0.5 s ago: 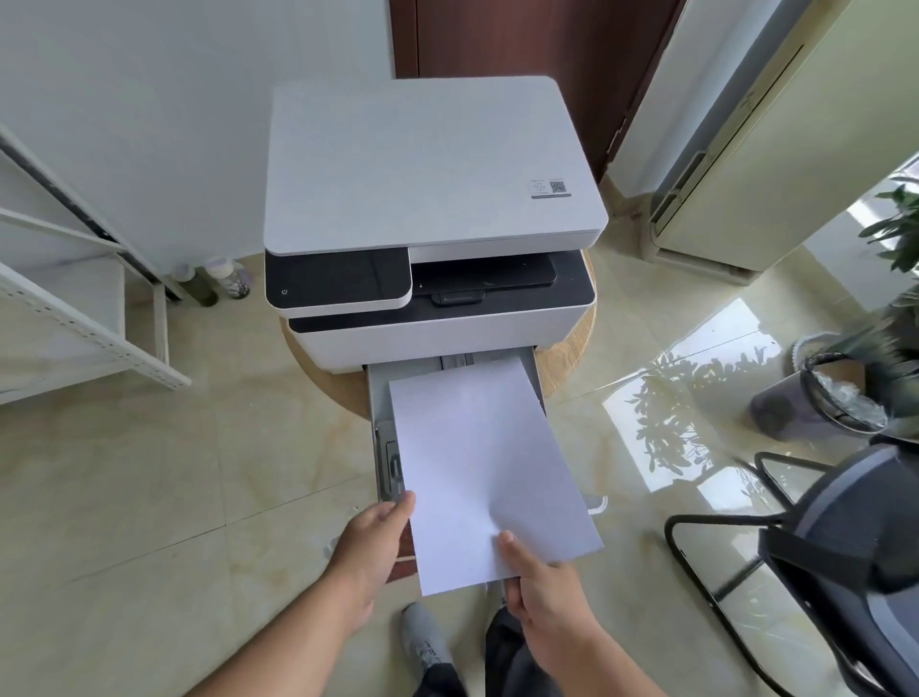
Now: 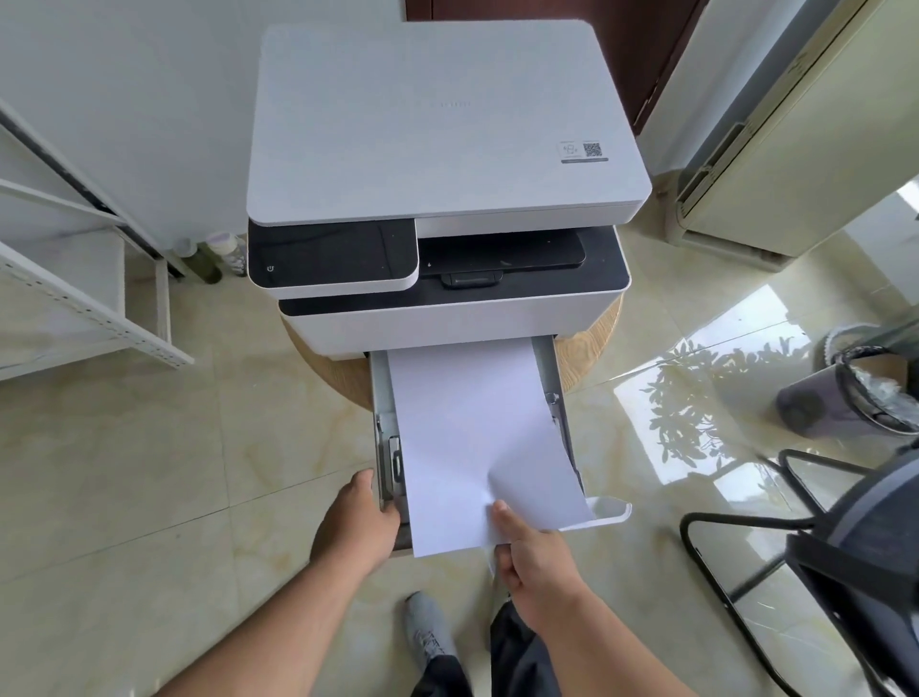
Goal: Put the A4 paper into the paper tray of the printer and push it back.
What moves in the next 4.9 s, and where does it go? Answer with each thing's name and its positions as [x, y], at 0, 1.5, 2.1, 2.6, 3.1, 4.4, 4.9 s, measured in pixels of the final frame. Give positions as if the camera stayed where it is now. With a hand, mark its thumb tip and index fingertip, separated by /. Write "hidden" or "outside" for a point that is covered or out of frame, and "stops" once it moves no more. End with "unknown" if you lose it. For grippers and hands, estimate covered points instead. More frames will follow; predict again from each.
white A4 paper: [481, 443] [475, 427] stops
left hand: [390, 500]/[368, 470] [406, 520]/[401, 505] [411, 520]/[400, 512] [450, 582]/[458, 523] [420, 561]/[445, 527] [418, 557]/[407, 543] [418, 542]/[409, 540]
right hand: [493, 511]/[505, 522] [518, 507]/[516, 507] [554, 498]/[566, 489] [509, 559]/[507, 542] [532, 558]/[512, 552] [520, 564]/[506, 528] [513, 562]/[509, 524]

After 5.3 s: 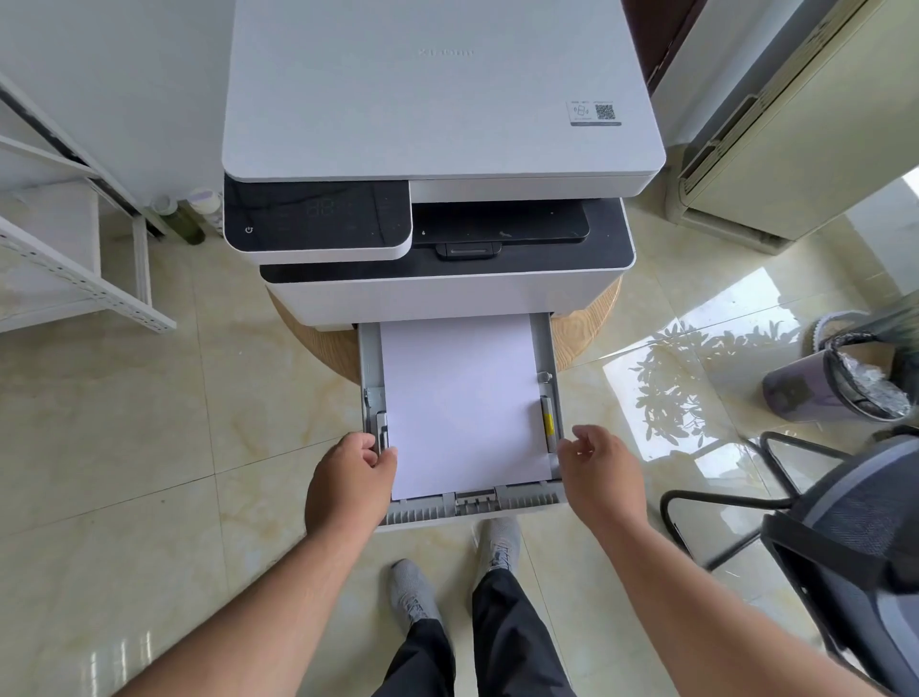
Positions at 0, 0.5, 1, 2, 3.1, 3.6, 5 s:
white A4 paper: [464, 404] [464, 404] [464, 404] [466, 385] [457, 331] [454, 324] hidden
grey printer paper tray with white front: [462, 421] [462, 421] [462, 421] [468, 404] [458, 341] [457, 333] [454, 325]
left hand: [387, 446]/[376, 441] [374, 451]/[382, 455] [389, 452]/[377, 442] [384, 478]/[359, 412] [362, 371]/[291, 318] [356, 349]/[298, 310] [352, 331]/[294, 314]
right hand: [574, 445]/[566, 449] [561, 434]/[556, 453] [558, 439]/[557, 454] [569, 462]/[573, 418] [551, 355]/[596, 297] [553, 336]/[590, 301] [551, 314]/[590, 295]

